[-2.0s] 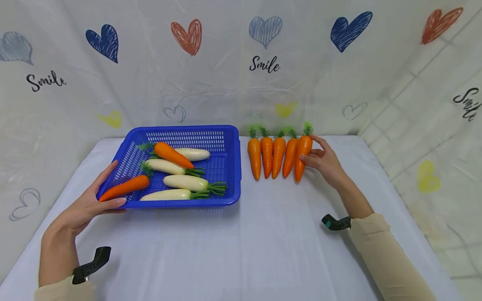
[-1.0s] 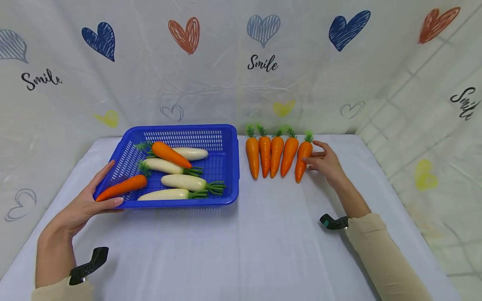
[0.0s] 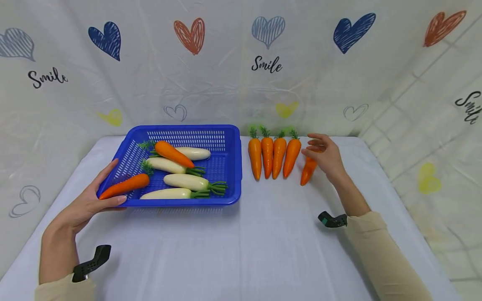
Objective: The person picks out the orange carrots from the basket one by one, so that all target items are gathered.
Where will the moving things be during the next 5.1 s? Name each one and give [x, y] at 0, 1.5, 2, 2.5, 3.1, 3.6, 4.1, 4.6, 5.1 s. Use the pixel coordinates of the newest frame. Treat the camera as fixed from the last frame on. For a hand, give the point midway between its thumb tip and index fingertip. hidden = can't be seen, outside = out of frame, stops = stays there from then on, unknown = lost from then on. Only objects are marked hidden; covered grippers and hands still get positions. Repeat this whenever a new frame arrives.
right hand: [312, 142] [249, 137] [230, 134] [211, 128] [195, 131] [187, 133] [183, 137] [179, 146] [179, 152]

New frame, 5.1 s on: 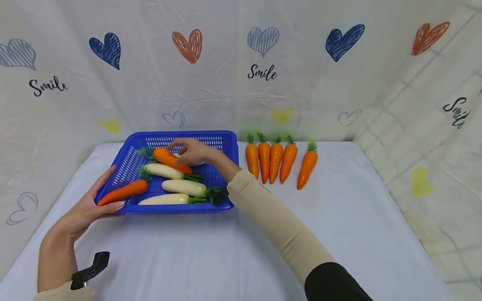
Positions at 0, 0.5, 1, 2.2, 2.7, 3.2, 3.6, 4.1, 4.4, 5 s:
orange toy carrot: [171, 160] [173, 162] [178, 153] [191, 131] [202, 128] [215, 126] [226, 126] [242, 128] [250, 128] [271, 132]
right hand: [177, 157] [182, 165] [186, 161] [191, 137] [202, 133] [217, 131] [227, 133] [243, 134] [252, 134] [272, 137]

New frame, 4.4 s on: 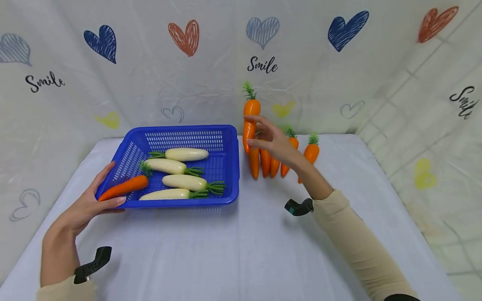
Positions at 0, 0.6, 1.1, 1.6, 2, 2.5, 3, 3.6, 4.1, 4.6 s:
orange toy carrot: [250, 123] [271, 126] [289, 132] [306, 137] [316, 144] [319, 152] [313, 158] [313, 158] [316, 159] [317, 160]
right hand: [252, 129] [273, 131] [291, 136] [308, 141] [318, 148] [322, 156] [316, 163] [318, 160] [320, 157] [319, 152]

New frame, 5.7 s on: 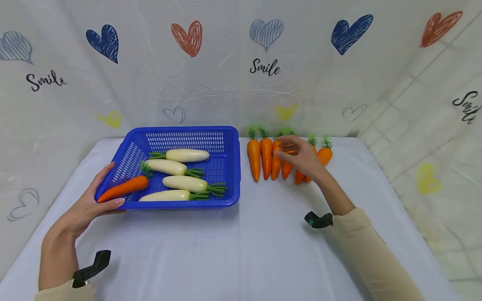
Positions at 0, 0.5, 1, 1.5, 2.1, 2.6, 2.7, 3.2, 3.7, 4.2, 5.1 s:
right hand: [282, 146] [265, 143] [245, 143] [225, 146] [202, 156] [192, 161] [190, 162] [179, 170] [168, 175] [157, 179] [149, 186]

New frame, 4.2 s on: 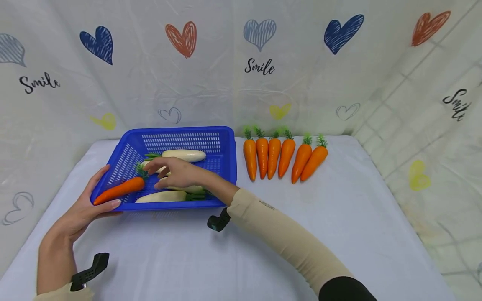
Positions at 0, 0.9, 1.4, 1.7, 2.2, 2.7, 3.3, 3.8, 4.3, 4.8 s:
orange toy carrot: [121, 190] [121, 190] [121, 190] [123, 189] [123, 189] [130, 180] [139, 174] [147, 169] [163, 162] [179, 157]
right hand: [153, 180] [145, 187] [138, 190] [134, 189] [133, 186] [126, 174] [131, 174] [142, 168] [161, 161] [178, 155]

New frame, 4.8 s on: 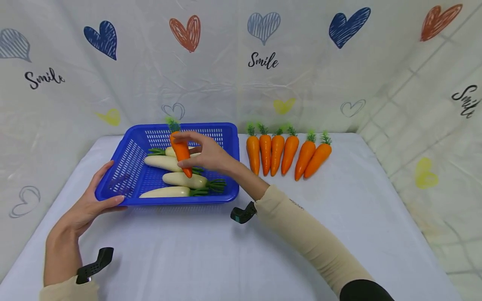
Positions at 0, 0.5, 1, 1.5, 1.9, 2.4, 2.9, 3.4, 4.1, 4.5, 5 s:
orange toy carrot: [182, 152] [194, 147] [207, 141] [224, 136] [240, 132] [259, 129] [276, 129] [291, 133] [314, 141] [325, 145] [329, 155]
right hand: [181, 151] [195, 149] [209, 148] [226, 144] [242, 141] [262, 139] [279, 138] [293, 141] [316, 147] [325, 153] [326, 161]

